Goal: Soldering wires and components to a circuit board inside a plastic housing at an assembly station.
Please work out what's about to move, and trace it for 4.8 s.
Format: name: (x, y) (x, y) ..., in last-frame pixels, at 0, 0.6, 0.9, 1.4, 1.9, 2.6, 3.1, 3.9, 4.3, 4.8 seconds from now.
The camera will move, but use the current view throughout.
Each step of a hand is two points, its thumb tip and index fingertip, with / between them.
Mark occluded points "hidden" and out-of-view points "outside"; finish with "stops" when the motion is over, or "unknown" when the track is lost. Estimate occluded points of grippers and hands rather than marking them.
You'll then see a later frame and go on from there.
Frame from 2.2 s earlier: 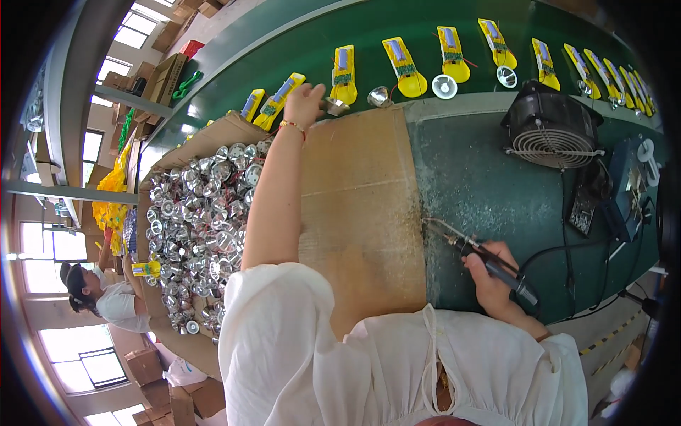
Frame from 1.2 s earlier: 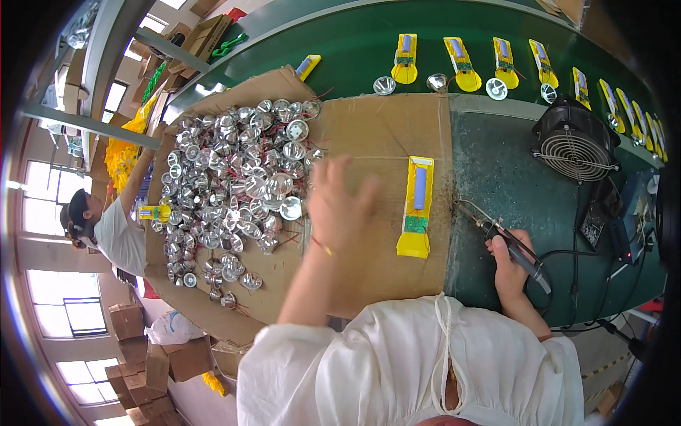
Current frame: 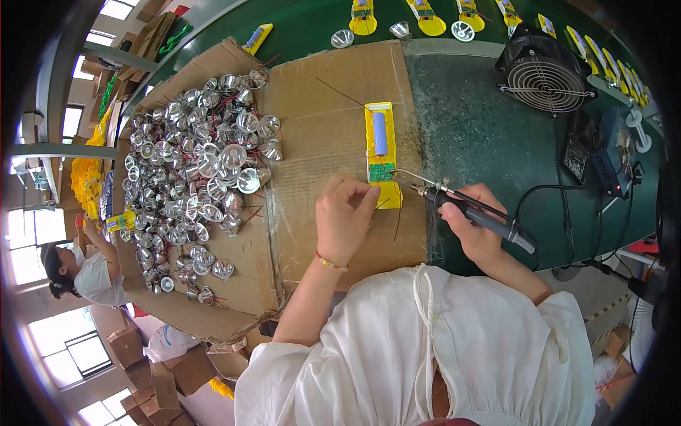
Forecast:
soldering iron: (473, 211) (480, 210) (482, 212) (474, 214) (471, 205) (482, 207) (499, 191) (486, 197) (493, 198) (494, 186)
yellow housing with battery and circuit board: (256, 39) (256, 39) (256, 39) (256, 39) (256, 39) (256, 39) (256, 39) (278, 32) (296, 20) (384, 138)
silver reflector cup with wires: (344, 207) (358, 217) (365, 222) (364, 220) (364, 218) (366, 219) (371, 208) (337, 19) stops
left hand: (374, 189)/(370, 191) (376, 186)/(371, 191) (375, 188)/(370, 191) (370, 183)/(366, 187) (372, 184)/(367, 191) (370, 183)/(365, 190) (362, 178)/(356, 178) (279, 46)/(269, 28) (304, 23)/(269, 7) (392, 165)/(357, 122)
right hand: (446, 205)/(453, 197) (456, 199)/(460, 194) (456, 200)/(460, 194) (444, 204)/(450, 197) (446, 193)/(448, 189) (457, 194)/(462, 188) (485, 179)/(486, 174) (468, 192)/(476, 187) (471, 189)/(477, 186) (479, 178)/(481, 175)

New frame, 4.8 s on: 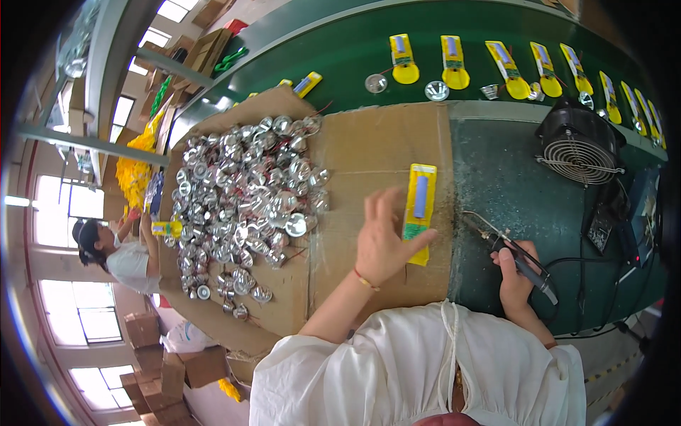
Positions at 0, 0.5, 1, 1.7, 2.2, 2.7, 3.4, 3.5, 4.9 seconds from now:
soldering iron: (516, 257) (516, 259) (506, 270) (481, 277) (505, 283) (499, 283) (498, 277) (498, 276) (514, 266)
yellow housing with battery and circuit board: (306, 84) (306, 84) (306, 84) (306, 84) (306, 84) (306, 84) (306, 84) (306, 84) (337, 66)
silver reflector cup with wires: hidden (307, 132) (377, 267) hidden hidden hidden hidden hidden (378, 110)
left hand: (426, 231)/(399, 188) (309, 127)/(304, 121) (390, 236)/(388, 238) (403, 237)/(398, 241) (402, 235)/(396, 239) (407, 241)/(406, 239) (411, 242)/(409, 241) (410, 243)/(408, 242) (347, 79)/(332, 52)
right hand: (503, 248)/(506, 244) (501, 247)/(505, 243) (487, 261)/(493, 249) (459, 267)/(466, 260) (487, 271)/(496, 258) (478, 272)/(484, 261) (477, 265)/(483, 257) (477, 265)/(484, 257) (497, 260)/(506, 256)

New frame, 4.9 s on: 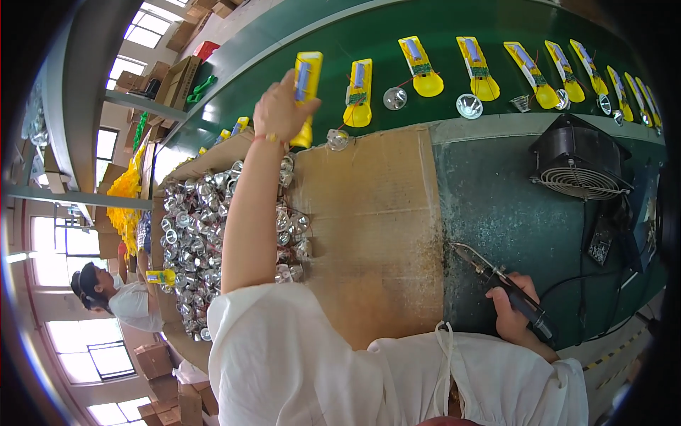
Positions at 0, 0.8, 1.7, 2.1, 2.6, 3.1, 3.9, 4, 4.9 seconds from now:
soldering iron: (511, 293) (515, 290) (468, 305) (470, 297) (479, 306) (471, 308) (513, 280) (515, 280) (507, 287)
yellow housing with battery and circuit board: (305, 98) (392, 255) (392, 255) (392, 255) (392, 255) (392, 255) (394, 252) (384, 233) (363, 100)
yellow housing with battery and circuit board: (239, 127) (239, 127) (239, 127) (239, 127) (239, 127) (239, 127) (239, 127) (239, 127) (313, 107)
silver reflector cup with wires: hidden hidden hidden hidden (360, 322) (367, 324) (388, 324) (400, 298) (372, 142)
left hand: (320, 107)/(301, 78) (300, 149)/(297, 149) (380, 270)/(377, 272) (379, 269)/(377, 272) (381, 276)/(381, 274) (388, 280)/(387, 278) (380, 273)/(378, 275) (371, 255)/(373, 260) (318, 108)/(294, 86)
right hand: (493, 289)/(502, 283) (493, 279)/(499, 273) (440, 296)/(448, 290) (447, 284)/(448, 279) (453, 296)/(458, 286) (446, 298)/(452, 292) (502, 267)/(502, 262) (502, 267)/(503, 262) (484, 278)/(492, 272)

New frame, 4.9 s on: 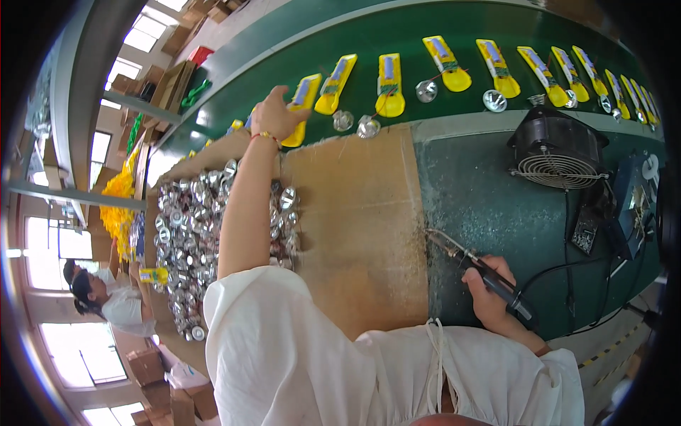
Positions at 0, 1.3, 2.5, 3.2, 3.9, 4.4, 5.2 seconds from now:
soldering iron: (492, 278) (482, 294) (467, 298) (470, 300) (458, 292) (463, 295) (462, 302)
yellow housing with battery and circuit board: (301, 109) (385, 239) stops
left hand: (307, 111)/(284, 89) (364, 272)/(363, 269) (378, 261)/(374, 261) (341, 279)/(336, 276) (377, 264)/(372, 266) stops
right hand: (469, 270)/(477, 264) (457, 287)/(464, 276) (446, 289)/(450, 280) (446, 291)/(452, 282) (432, 281)/(436, 275) (436, 285)/(441, 275) (435, 291)/(443, 284)

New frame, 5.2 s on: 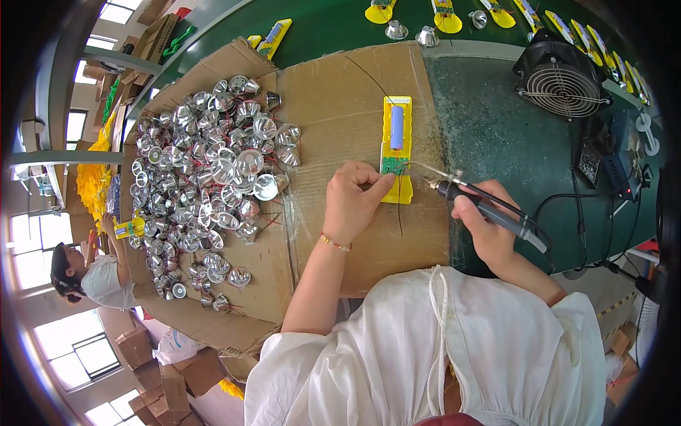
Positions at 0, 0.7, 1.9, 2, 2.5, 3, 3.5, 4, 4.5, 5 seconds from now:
soldering iron: (490, 210) (525, 190) (523, 190) (523, 191) (523, 190) (524, 190) (623, 214) (632, 171) (622, 175) (622, 175)
yellow housing with battery and circuit board: (397, 149) (397, 149) (399, 154) (401, 153) (401, 151) (401, 151) (413, 166) (459, 215) (457, 240) (452, 222)
silver reflector cup with wires: (361, 208) (361, 208) (371, 193) (372, 193) (380, 185) (376, 180) (381, 192) (407, 233) (434, 277) (434, 263)
small white rectangular plate: hidden (401, 101) (400, 100) (400, 99) (398, 98) (398, 96) (403, 110) (456, 151) (466, 181) (450, 176)
left hand: (389, 177)/(383, 181) (365, 112)/(355, 109) (392, 98)/(395, 99) (392, 98)/(394, 98) (392, 96)/(395, 96) (391, 96)/(395, 97) (383, 111)/(384, 108) (425, 145)/(427, 139) (435, 168)/(438, 164) (423, 166)/(424, 162)
right hand: (459, 198)/(466, 191) (504, 183)/(505, 177) (505, 186)/(505, 179) (506, 185)/(505, 178) (507, 183)/(505, 176) (511, 184)/(509, 177) (616, 193)/(615, 192) (616, 149)/(617, 147) (492, 226)/(473, 203) (457, 224)/(440, 213)

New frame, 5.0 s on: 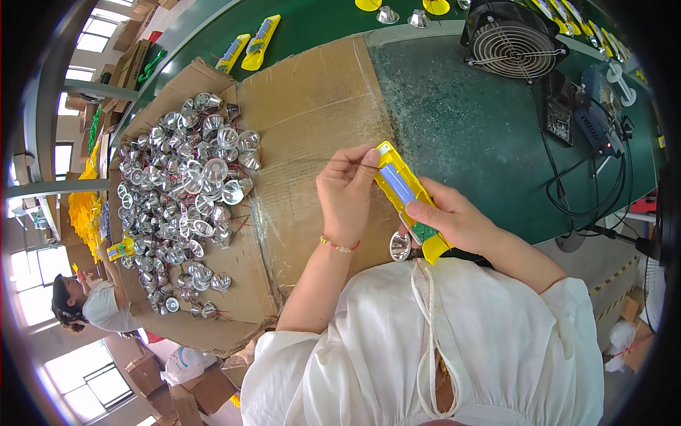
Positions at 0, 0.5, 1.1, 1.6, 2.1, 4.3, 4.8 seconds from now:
yellow housing with battery and circuit board: (411, 202) (389, 175) (392, 154) (406, 178) (407, 191) (433, 187) (432, 191)
silver reflector cup with wires: (400, 246) hidden hidden (408, 237) (410, 250) (430, 238) (431, 239)
small white rectangular plate: (383, 150) (356, 147) (325, 145) (325, 145) (325, 145) (408, 139) (423, 150)
left hand: (371, 150)/(374, 147) (331, 148)/(359, 130) (312, 156)/(334, 136) (331, 162)/(322, 145) (368, 170)/(383, 154) (383, 144)/(374, 145) (401, 164)/(400, 157)
right hand: (411, 201)/(397, 195) (415, 185)/(398, 158) (414, 164)/(406, 135) (413, 181)/(400, 176) (415, 195)/(397, 183) (442, 196)/(423, 182) (438, 207)/(420, 180)

